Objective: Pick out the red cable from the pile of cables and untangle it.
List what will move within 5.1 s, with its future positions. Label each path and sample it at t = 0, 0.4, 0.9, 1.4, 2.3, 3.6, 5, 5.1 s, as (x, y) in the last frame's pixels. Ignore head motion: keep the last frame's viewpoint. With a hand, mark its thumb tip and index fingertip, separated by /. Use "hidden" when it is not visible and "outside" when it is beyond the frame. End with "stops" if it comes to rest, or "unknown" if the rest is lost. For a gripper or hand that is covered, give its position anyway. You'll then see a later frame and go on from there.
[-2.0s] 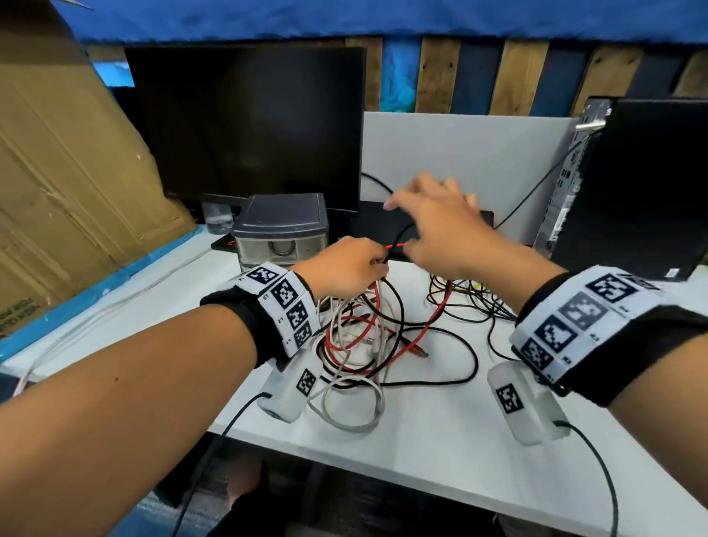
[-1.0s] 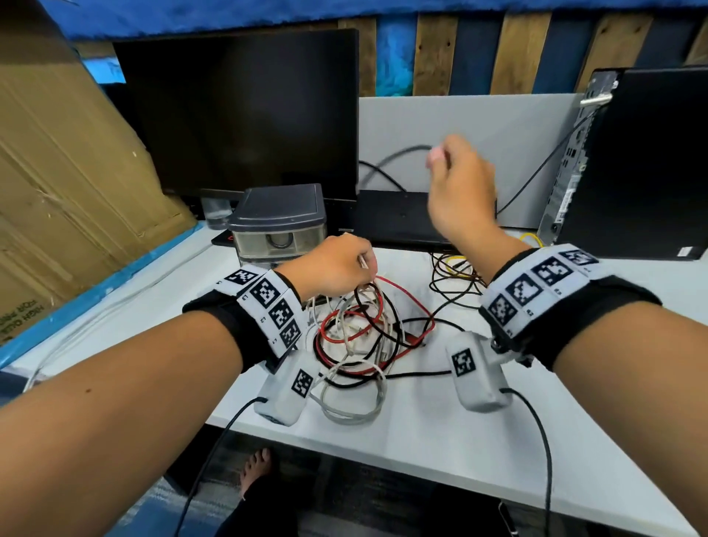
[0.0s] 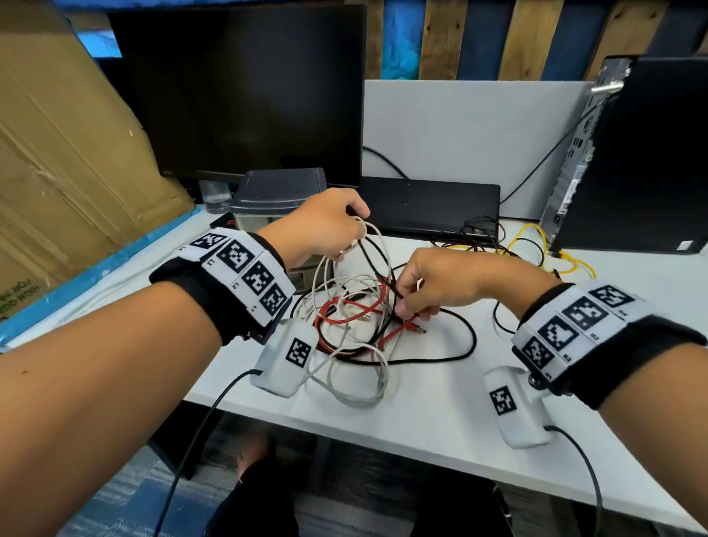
red cable: (356, 316) (367, 298) (396, 325) stops
thick black cable: (398, 321) (384, 287) (388, 296) (391, 283) (385, 263) (402, 315) (388, 323) (386, 323)
tangled white cables: (352, 321) (355, 338) (350, 331) (350, 331) (350, 331) (350, 331) (366, 323) (363, 323)
left hand: (359, 229)/(371, 217) (418, 249)/(422, 255) (345, 149)/(360, 192) (317, 134)/(328, 138) (342, 121)/(312, 106) (352, 268)/(328, 288) (371, 219)/(357, 235) (370, 216)/(354, 230)
right hand: (400, 311)/(422, 311) (394, 173)/(393, 189) (398, 264)/(399, 263) (375, 257)/(393, 272) (392, 97)/(393, 134) (431, 246)/(429, 249) (396, 199)/(392, 215) (430, 169)/(419, 186)

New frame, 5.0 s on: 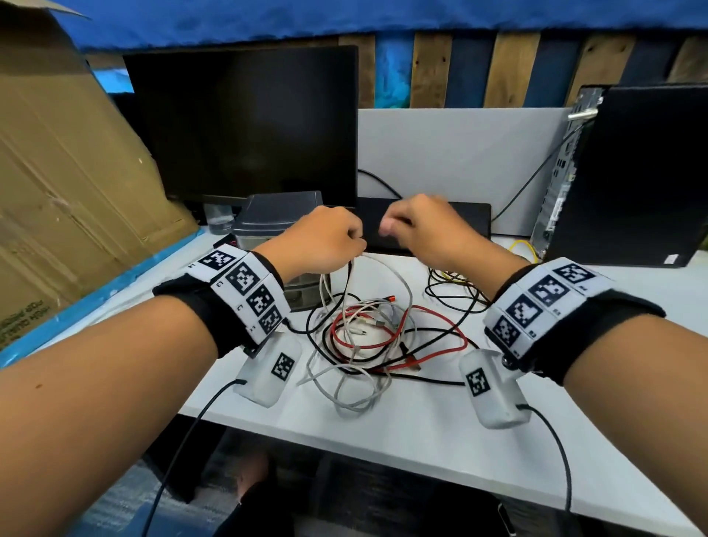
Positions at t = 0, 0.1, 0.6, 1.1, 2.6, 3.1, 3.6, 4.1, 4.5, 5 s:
thick black cable: (382, 338) (379, 337) (370, 327) (373, 322) (382, 332) (415, 350) (410, 365) (394, 331) (397, 287) (372, 159)
tangled white cables: (360, 338) (357, 338) (359, 330) (358, 322) (364, 327) (361, 334) (354, 345) (350, 340) stops
left hand: (364, 239)/(351, 254) (362, 236)/(348, 249) (359, 226)/(358, 242) (361, 215)/(355, 235) (362, 217)/(370, 236) (341, 227)/(348, 227) (346, 260)/(364, 238) (361, 298)/(349, 315) (274, 188)/(288, 225) (279, 204)/(283, 232)
right hand: (386, 220)/(384, 235) (417, 193)/(408, 208) (384, 200)/(385, 220) (455, 151)/(437, 164) (385, 222)/(380, 236) (473, 179)/(460, 191) (397, 354)/(415, 356) (366, 286)/(379, 304) (417, 253)/(416, 272) (469, 145)/(466, 163)

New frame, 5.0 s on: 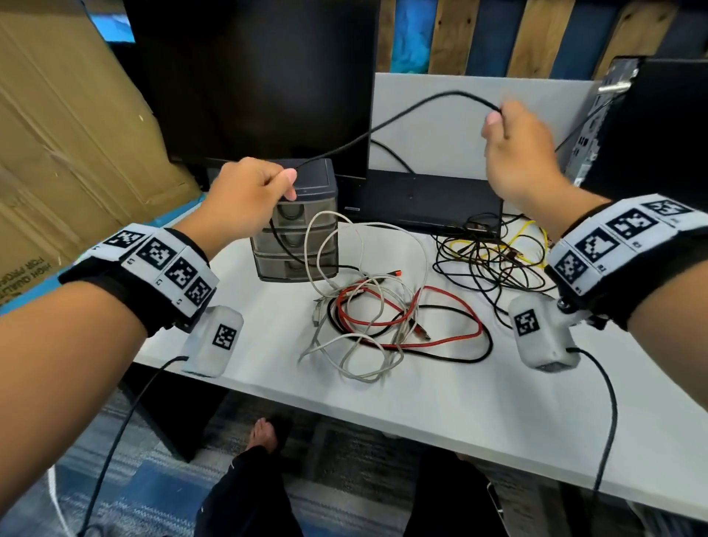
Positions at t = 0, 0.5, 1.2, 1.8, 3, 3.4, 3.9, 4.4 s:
red cable: (404, 318) (404, 318) (404, 318) (375, 320) (400, 270) (391, 272) (396, 279) (407, 283)
thick black cable: (393, 122) (360, 150) (305, 333) (315, 341) (407, 313) (420, 315) (435, 316) (447, 318)
tangled white cables: (360, 310) (360, 310) (360, 310) (360, 313) (391, 295) (384, 300) (386, 299) (392, 305)
left hand: (292, 166)/(295, 197) (257, 132)/(288, 179) (264, 211)/(296, 220) (300, 231)/(317, 250) (393, 219)/(408, 205) (394, 197)/(393, 217) (378, 231)/(370, 239) (390, 213)/(390, 225)
right hand: (496, 111)/(491, 132) (351, 151)/(339, 182) (390, 295)/(378, 303) (385, 305)/(368, 295) (404, 221)/(411, 198) (401, 224)/(398, 201) (445, 185)/(439, 163) (407, 171)/(407, 186)

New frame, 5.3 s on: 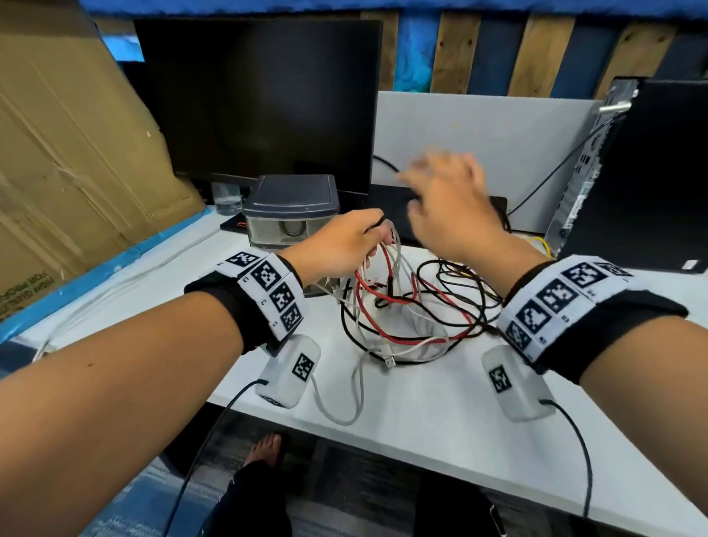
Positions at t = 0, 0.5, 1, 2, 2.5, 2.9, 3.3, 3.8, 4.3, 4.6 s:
red cable: (398, 304) (400, 305) (403, 303) (406, 309) (401, 307) (403, 309) (422, 314) (413, 335) (404, 315) (395, 310)
thick black cable: (426, 304) (420, 220) (389, 224) (393, 272) (506, 119) (528, 131) (442, 222) (393, 270) (444, 160) (504, 128)
tangled white cables: (382, 321) (386, 311) (386, 312) (383, 314) (378, 308) (382, 311) (383, 322) (390, 336) (387, 327) (377, 328)
left hand: (386, 222)/(387, 242) (380, 234)/(382, 252) (388, 233)/(385, 248) (376, 257)/(374, 272) (358, 271)/(358, 285) (369, 273)/(370, 264) (384, 311)/(382, 314) (391, 309)/(381, 309) (398, 250)/(388, 264) (378, 235)/(374, 260)
right hand: (417, 200)/(401, 184) (466, 130)/(455, 127) (377, 178)/(380, 196) (406, 220)/(400, 216) (516, 119)/(515, 120) (538, 139)/(540, 136) (428, 210)/(433, 191) (394, 292)/(389, 280) (433, 149)/(441, 159) (514, 111)/(508, 127)

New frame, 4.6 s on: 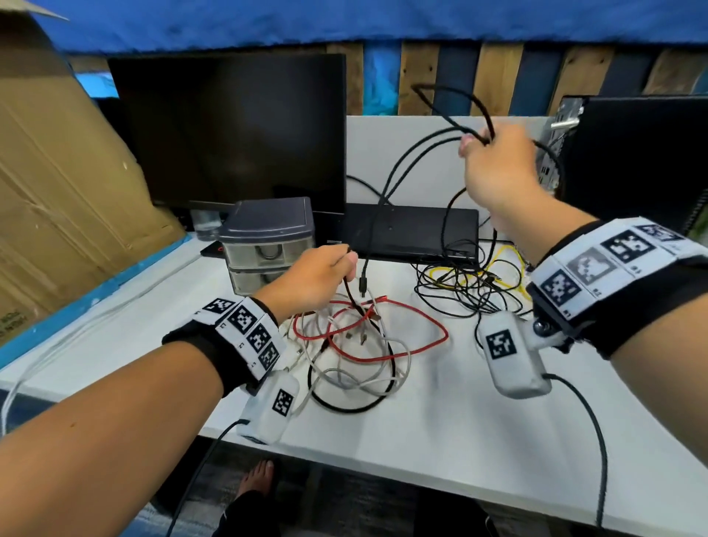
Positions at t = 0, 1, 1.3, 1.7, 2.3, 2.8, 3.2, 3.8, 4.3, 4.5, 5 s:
red cable: (371, 327) (364, 325) (365, 331) (363, 331) (354, 328) (396, 317) (361, 356) stops
thick black cable: (459, 150) (376, 320) (364, 307) (363, 228) (383, 247) (383, 228) (407, 218) (374, 317) (429, 260) (407, 298) (409, 297)
tangled white cables: (354, 345) (349, 347) (345, 354) (352, 351) (349, 342) (354, 336) (359, 364) (364, 365) stops
left hand: (351, 254)/(349, 278) (366, 231)/(370, 252) (362, 274)/(364, 291) (355, 263)/(356, 290) (367, 189)/(370, 218) (397, 308)/(393, 306) (373, 334)/(380, 300) (356, 369)/(371, 332) (354, 363)/(366, 331) stops
right hand: (467, 133)/(463, 148) (368, 240)/(353, 231) (364, 212)/(375, 220) (447, 173)/(443, 182) (343, 272)/(342, 283) (372, 214)/(367, 245) (429, 201)/(417, 202) (416, 305)/(407, 311) (460, 257)/(462, 237) (446, 315)/(440, 283) (445, 303)/(452, 283)

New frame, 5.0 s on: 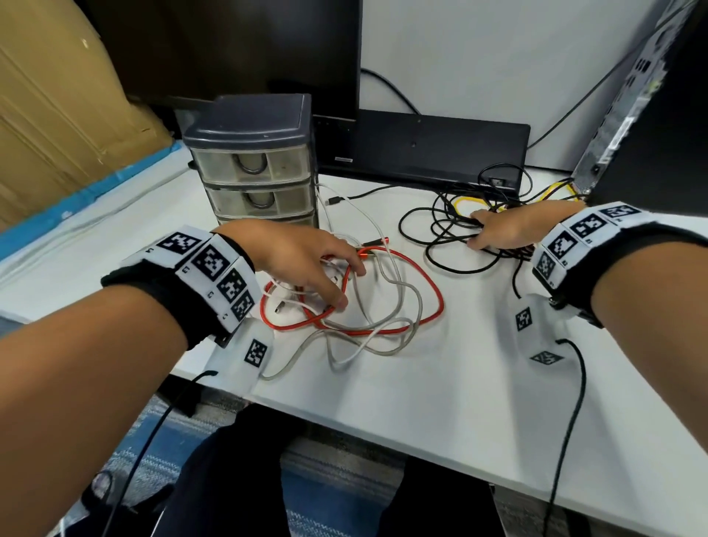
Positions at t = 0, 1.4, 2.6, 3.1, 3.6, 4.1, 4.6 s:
red cable: (360, 296) (349, 298) (343, 286) (348, 293) (351, 297) (337, 299) (325, 295)
tangled white cables: (365, 308) (348, 303) (340, 291) (341, 294) (337, 298) (347, 298) (341, 301)
left hand: (350, 304)/(369, 273) (323, 248)/(341, 241) (319, 197)/(317, 199) (264, 240)/(280, 254) (278, 264)/(280, 271) (305, 227)/(315, 239) (256, 209)/(271, 224)
right hand: (470, 243)/(483, 218) (375, 286)/(375, 277) (354, 185)/(360, 196) (360, 205)/(356, 219) (366, 256)/(368, 255) (334, 229)/(331, 226) (368, 251)/(338, 265)

